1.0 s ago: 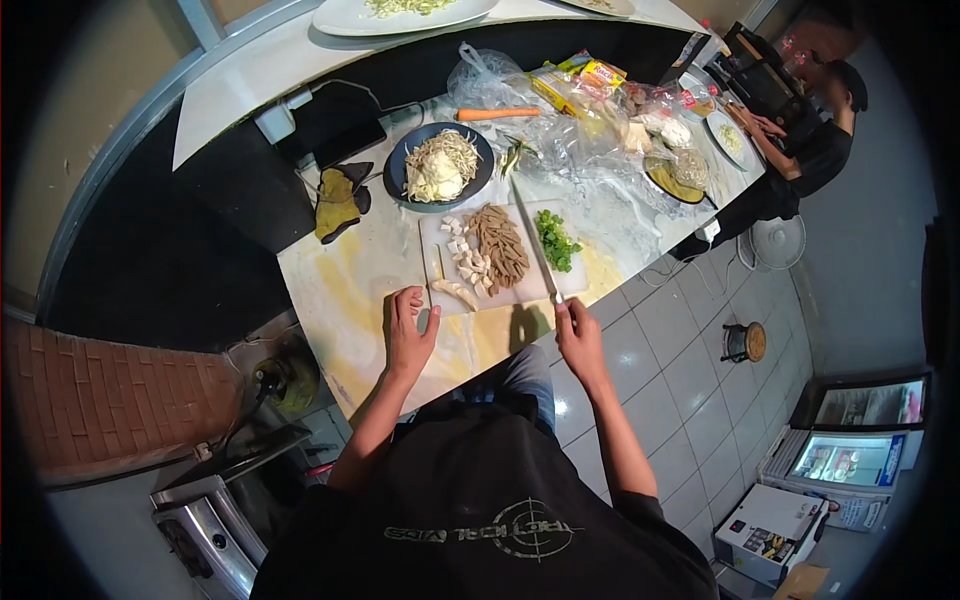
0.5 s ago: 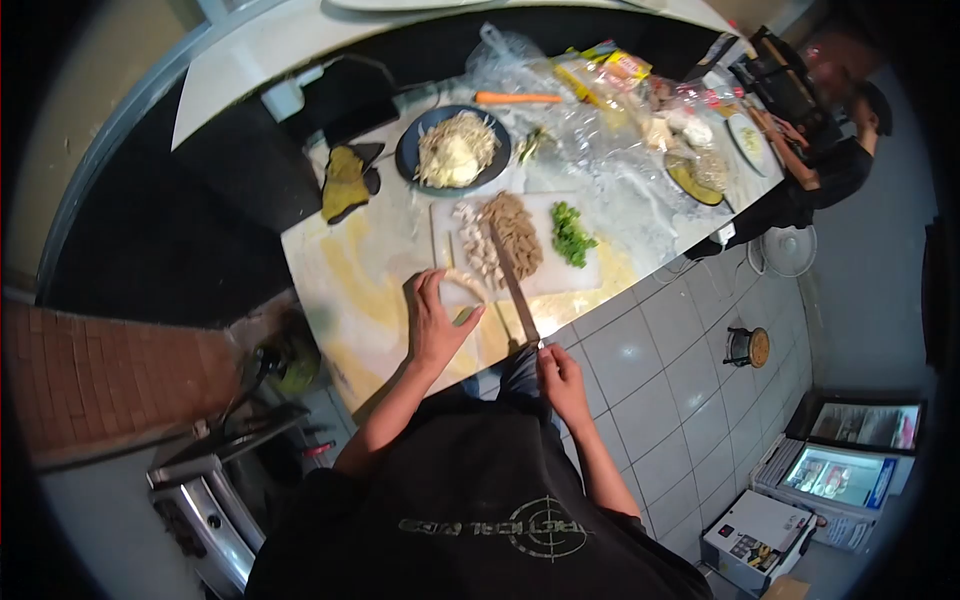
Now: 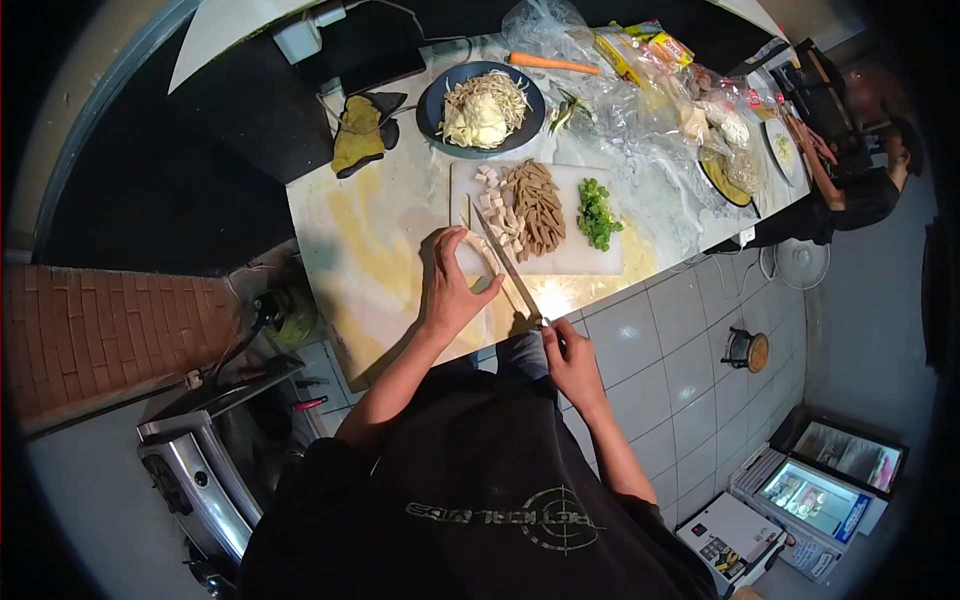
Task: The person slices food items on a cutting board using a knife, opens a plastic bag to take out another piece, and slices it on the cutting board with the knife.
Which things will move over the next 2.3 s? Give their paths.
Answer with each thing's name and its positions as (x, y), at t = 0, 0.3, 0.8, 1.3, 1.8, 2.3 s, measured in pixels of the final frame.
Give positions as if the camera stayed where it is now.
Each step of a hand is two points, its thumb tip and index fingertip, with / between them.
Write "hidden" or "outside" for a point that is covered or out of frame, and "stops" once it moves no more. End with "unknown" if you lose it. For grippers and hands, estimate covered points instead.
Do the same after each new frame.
long kitchen knife: (510, 270) (501, 265) (504, 264) (534, 255) (541, 268) (521, 254)
left hand: (497, 271)/(460, 224) (486, 274)/(454, 218) (486, 275)/(454, 219) (488, 263)/(460, 215) (475, 248)/(454, 207) (484, 268)/(453, 219)

